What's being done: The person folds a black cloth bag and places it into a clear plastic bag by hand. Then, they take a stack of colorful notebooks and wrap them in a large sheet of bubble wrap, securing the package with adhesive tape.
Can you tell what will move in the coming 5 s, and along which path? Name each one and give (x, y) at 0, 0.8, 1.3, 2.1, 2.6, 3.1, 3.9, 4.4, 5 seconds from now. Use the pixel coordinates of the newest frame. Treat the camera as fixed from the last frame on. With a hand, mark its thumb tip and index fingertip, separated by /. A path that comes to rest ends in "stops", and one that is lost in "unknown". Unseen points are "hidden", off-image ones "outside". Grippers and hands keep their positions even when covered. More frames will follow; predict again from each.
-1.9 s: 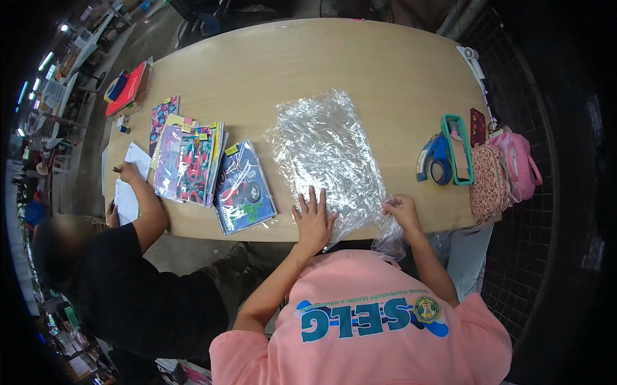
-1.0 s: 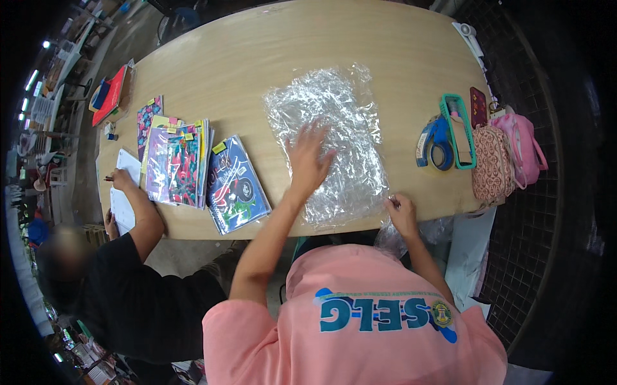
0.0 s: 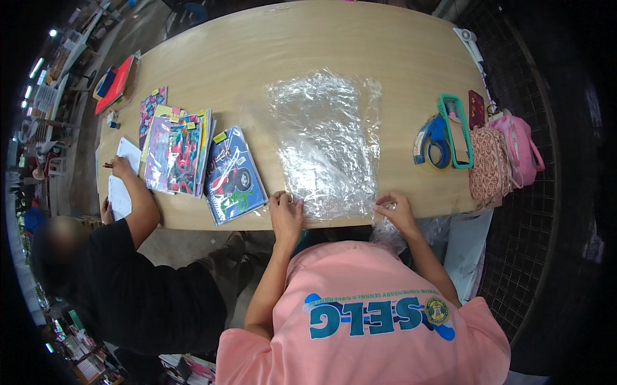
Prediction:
single clear plastic sheet: (388, 233) (378, 161) (379, 148) (403, 223) (403, 222) (410, 217) (404, 221) (405, 216) (399, 213)
left hand: (300, 203)/(291, 201) (308, 212)/(300, 210) (314, 219)/(308, 215) (311, 212)/(300, 202) (318, 204)/(311, 204) (344, 206)/(341, 187) (344, 135)/(347, 118) (292, 136)/(276, 134) (284, 132)/(264, 132)
right hand: (376, 208)/(382, 202) (371, 127)/(372, 126) (362, 119)/(367, 116) (376, 189)/(384, 168) (378, 189)/(382, 183) (382, 187)/(386, 179) (381, 191)/(388, 184) stops

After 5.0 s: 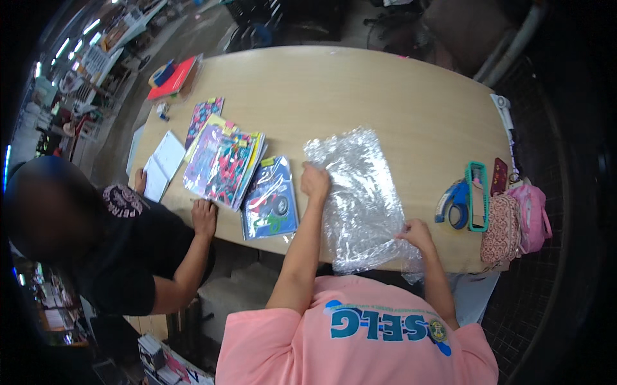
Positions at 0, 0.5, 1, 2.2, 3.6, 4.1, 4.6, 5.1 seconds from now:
single clear plastic sheet: (413, 264) (400, 209) (383, 206) (378, 165) (361, 202) (357, 191) hidden hidden
left hand: (325, 171)/(306, 166) (383, 218)/(375, 187) (321, 177)/(327, 173) (311, 104)/(309, 106) (308, 150)/(305, 156) (342, 119)/(334, 100) (325, 238)/(312, 222) (335, 249)/(328, 239)
right hand: (397, 240)/(407, 234) (434, 186)/(425, 174) (418, 189)/(420, 187) (447, 185)/(448, 184) (434, 234)/(432, 238) (405, 237)/(404, 237) (390, 260)/(394, 259) (400, 254)/(403, 252)

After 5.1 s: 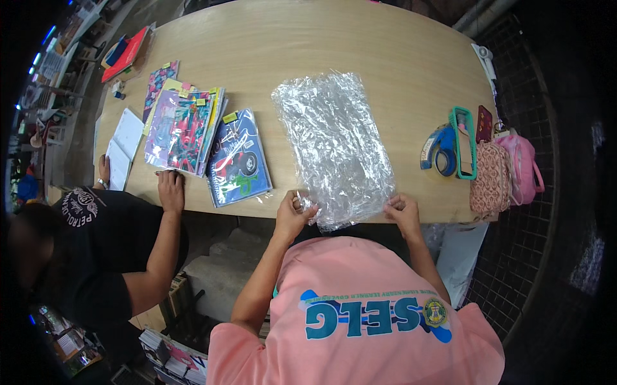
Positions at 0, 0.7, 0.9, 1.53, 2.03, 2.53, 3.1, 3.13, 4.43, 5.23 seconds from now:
stack of clear plastic sheets: (335, 149) (333, 148) (338, 145) (336, 146) (336, 146) (341, 150) (324, 146) (323, 147) (323, 149) (321, 143)
left hand: (315, 205)/(306, 194) (322, 214)/(315, 208) (318, 198)/(315, 181) (358, 153)/(367, 140) (353, 106)/(352, 83) (303, 120)/(291, 115) (352, 134)/(362, 117) (351, 133)/(361, 116) (314, 91)/(310, 70) (358, 180)/(359, 178)
right hand: (385, 206)/(389, 203) (360, 210)/(359, 191) (337, 216)/(333, 194) (337, 224)/(333, 200) (337, 225)/(333, 202) (375, 129)/(383, 128) (345, 180)/(358, 155) (345, 182)/(357, 157) (337, 206)/(346, 180) (395, 192)/(398, 189)

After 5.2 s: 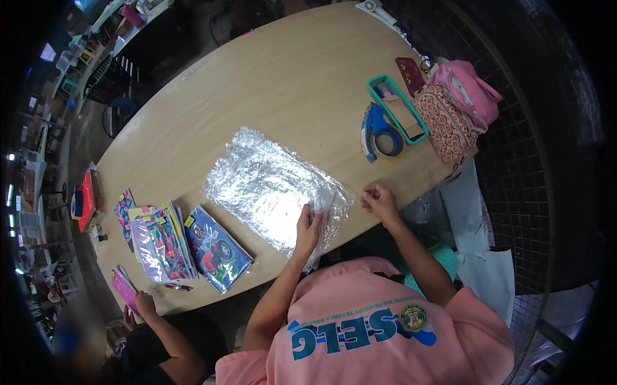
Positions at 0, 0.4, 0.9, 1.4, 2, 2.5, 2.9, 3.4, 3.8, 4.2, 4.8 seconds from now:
stack of clear plastic sheets: (277, 193) (272, 193) (278, 190) (276, 193) (296, 194) (318, 180) (301, 165) (309, 164) (313, 167) (319, 158) (306, 174)
left hand: (320, 210)/(321, 207) (322, 210)/(317, 201) (344, 210)/(334, 198) (262, 188)/(233, 177) (302, 172)/(286, 137) (303, 159)/(302, 148) (193, 147)/(194, 144) (325, 234)/(328, 196) (314, 225)/(314, 198) (301, 198)/(301, 185) (297, 222)/(294, 219)
right hand: (362, 197)/(364, 191) (351, 200)/(358, 187) (366, 185)/(369, 180) (343, 198)/(357, 174) (365, 178)/(365, 170) (387, 137)/(389, 133) (377, 137)/(379, 135) (381, 174)/(384, 170) (380, 192)/(377, 189) (382, 190)/(376, 188) (342, 178)/(347, 147)

